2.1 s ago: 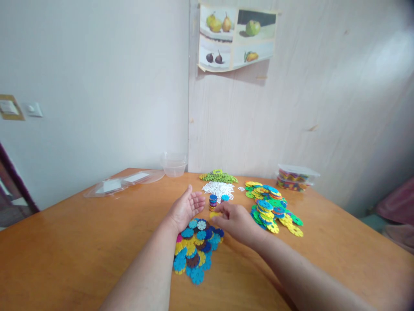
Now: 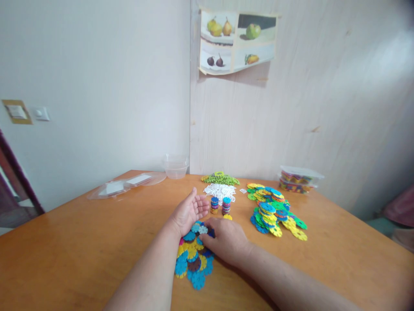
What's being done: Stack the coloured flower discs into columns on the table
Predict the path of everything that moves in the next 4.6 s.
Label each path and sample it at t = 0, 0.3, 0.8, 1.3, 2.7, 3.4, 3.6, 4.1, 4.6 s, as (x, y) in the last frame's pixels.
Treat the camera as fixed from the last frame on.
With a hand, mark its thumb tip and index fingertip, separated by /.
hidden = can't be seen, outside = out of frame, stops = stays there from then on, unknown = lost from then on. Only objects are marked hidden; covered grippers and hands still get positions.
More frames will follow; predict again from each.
white flower disc: (203, 230) (204, 231) (228, 213) (227, 218) (227, 218) (227, 218) (227, 218) (227, 218) hidden
dark blue flower disc: hidden hidden (212, 238) (212, 238) (211, 238) (213, 239) (213, 237) (229, 216) (227, 218)
right hand: (205, 236)/(208, 234) (206, 235)/(209, 234) (230, 218)/(230, 215) (226, 223)/(229, 218) (218, 244)/(214, 237) (218, 247)/(213, 238) (218, 243)/(213, 234) (231, 222)/(229, 216) (228, 225)/(228, 220)

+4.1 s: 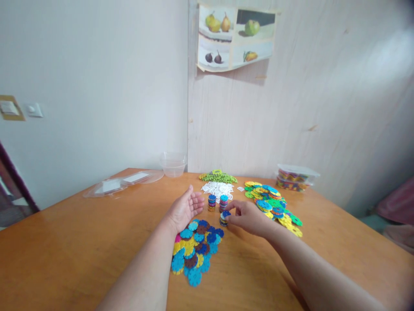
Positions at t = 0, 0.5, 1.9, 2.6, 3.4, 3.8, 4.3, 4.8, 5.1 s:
dark blue flower disc: (211, 238) (211, 238) (226, 211) (224, 216) (224, 216) (224, 216) hidden hidden hidden
light blue flower disc: hidden hidden hidden hidden (202, 251) (205, 236) (215, 219) (224, 215) (224, 216)
right hand: (228, 219)/(226, 214) (225, 223)/(225, 217) (229, 217)/(227, 212) (213, 251)/(206, 244) (205, 260)/(195, 257) (207, 252)/(202, 243) (217, 226)/(214, 218) (226, 218)/(225, 211) (216, 234)/(213, 228)

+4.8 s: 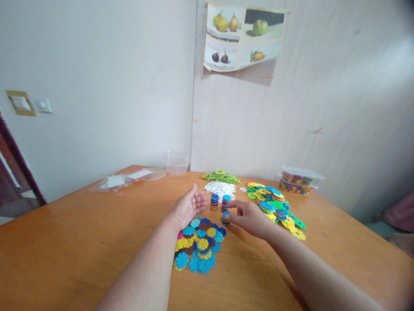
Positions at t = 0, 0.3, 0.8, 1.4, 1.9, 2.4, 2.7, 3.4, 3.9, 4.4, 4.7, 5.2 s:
yellow flower disc: (202, 244) (202, 244) (203, 242) (228, 211) (227, 214) (227, 214) (227, 214) (227, 214) (227, 214) hidden hidden hidden
light blue flower disc: hidden hidden hidden (202, 245) (202, 245) (202, 245) (202, 245) (201, 246) (231, 207) (228, 213) stops
brown flower disc: hidden hidden hidden hidden hidden hidden hidden hidden (206, 246) (206, 246) (206, 243) (213, 229)
right hand: (229, 217)/(227, 210) (218, 232)/(215, 227) (208, 248)/(207, 240) (229, 216)/(230, 212) (225, 219)/(230, 216) (216, 234)/(217, 229) (203, 256)/(206, 244) (204, 253)/(203, 243) (232, 211)/(233, 207) (226, 220)/(227, 216) (209, 250)/(211, 239) (214, 238)/(212, 232)

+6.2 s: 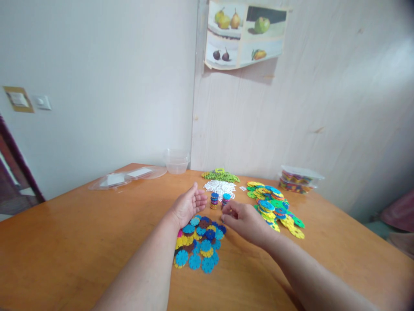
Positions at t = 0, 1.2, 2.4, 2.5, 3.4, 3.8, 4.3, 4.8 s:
dark blue flower disc: (210, 235) (227, 208) hidden hidden hidden hidden hidden hidden
light blue flower disc: (206, 245) (206, 245) (217, 219) (224, 208) (227, 211) stops
yellow flower disc: hidden hidden (205, 248) (205, 248) (205, 248) (205, 249) (211, 233) (217, 220)
right hand: (225, 219)/(225, 219) (231, 213)/(230, 209) (220, 225)/(220, 222) (226, 215)/(227, 212) (207, 256)/(210, 245) (207, 255)/(207, 246) (219, 225)/(221, 221) (233, 212)/(232, 212)

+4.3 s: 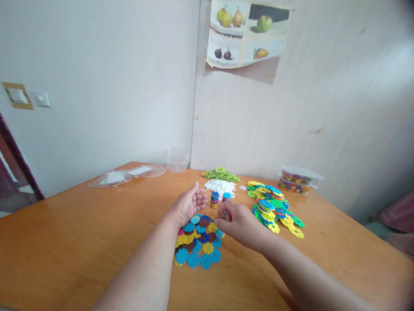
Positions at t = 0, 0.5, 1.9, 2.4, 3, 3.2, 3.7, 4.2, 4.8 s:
yellow flower disc: (211, 232) (217, 219) (217, 219) (217, 219) (217, 219) (217, 219) (217, 220) (218, 224) (201, 208)
left hand: (198, 183)/(205, 193) (200, 183)/(205, 192) (226, 215)/(226, 211) (224, 212)/(225, 210) (203, 200)/(204, 198) (204, 205)/(204, 203) (215, 219)/(213, 218) (216, 222)/(214, 221) (202, 207)/(196, 208)
right hand: (220, 224)/(221, 220) (233, 212)/(232, 211) (237, 216)/(236, 221) (235, 214)/(234, 220) (236, 225)/(237, 231) (238, 227)/(237, 233) (239, 228)/(240, 234) stops

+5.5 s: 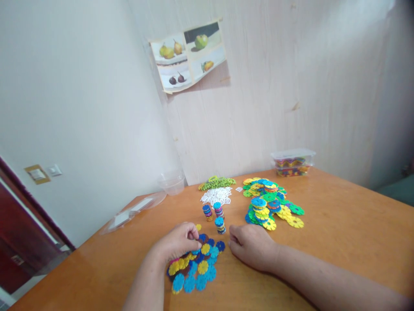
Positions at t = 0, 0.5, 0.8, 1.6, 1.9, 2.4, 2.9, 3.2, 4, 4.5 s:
brown flower disc: (198, 244) (197, 236) (193, 224) (197, 228) hidden hidden hidden hidden hidden hidden
dark blue flower disc: (203, 238) (203, 238) (203, 238) (203, 238) (201, 236) (197, 229) (197, 227) (198, 227) (198, 227) hidden
brown flower disc: hidden hidden hidden hidden hidden (201, 240) (201, 240) (201, 240) (201, 236) (196, 226)
left hand: (200, 246)/(197, 240) (199, 235)/(195, 232) (192, 222)/(188, 222) (195, 228)/(194, 227) (202, 240)/(200, 234) (198, 227)/(195, 225) (196, 226)/(194, 226) (195, 227)/(194, 227) (200, 233)/(198, 232) (194, 225)/(193, 225)

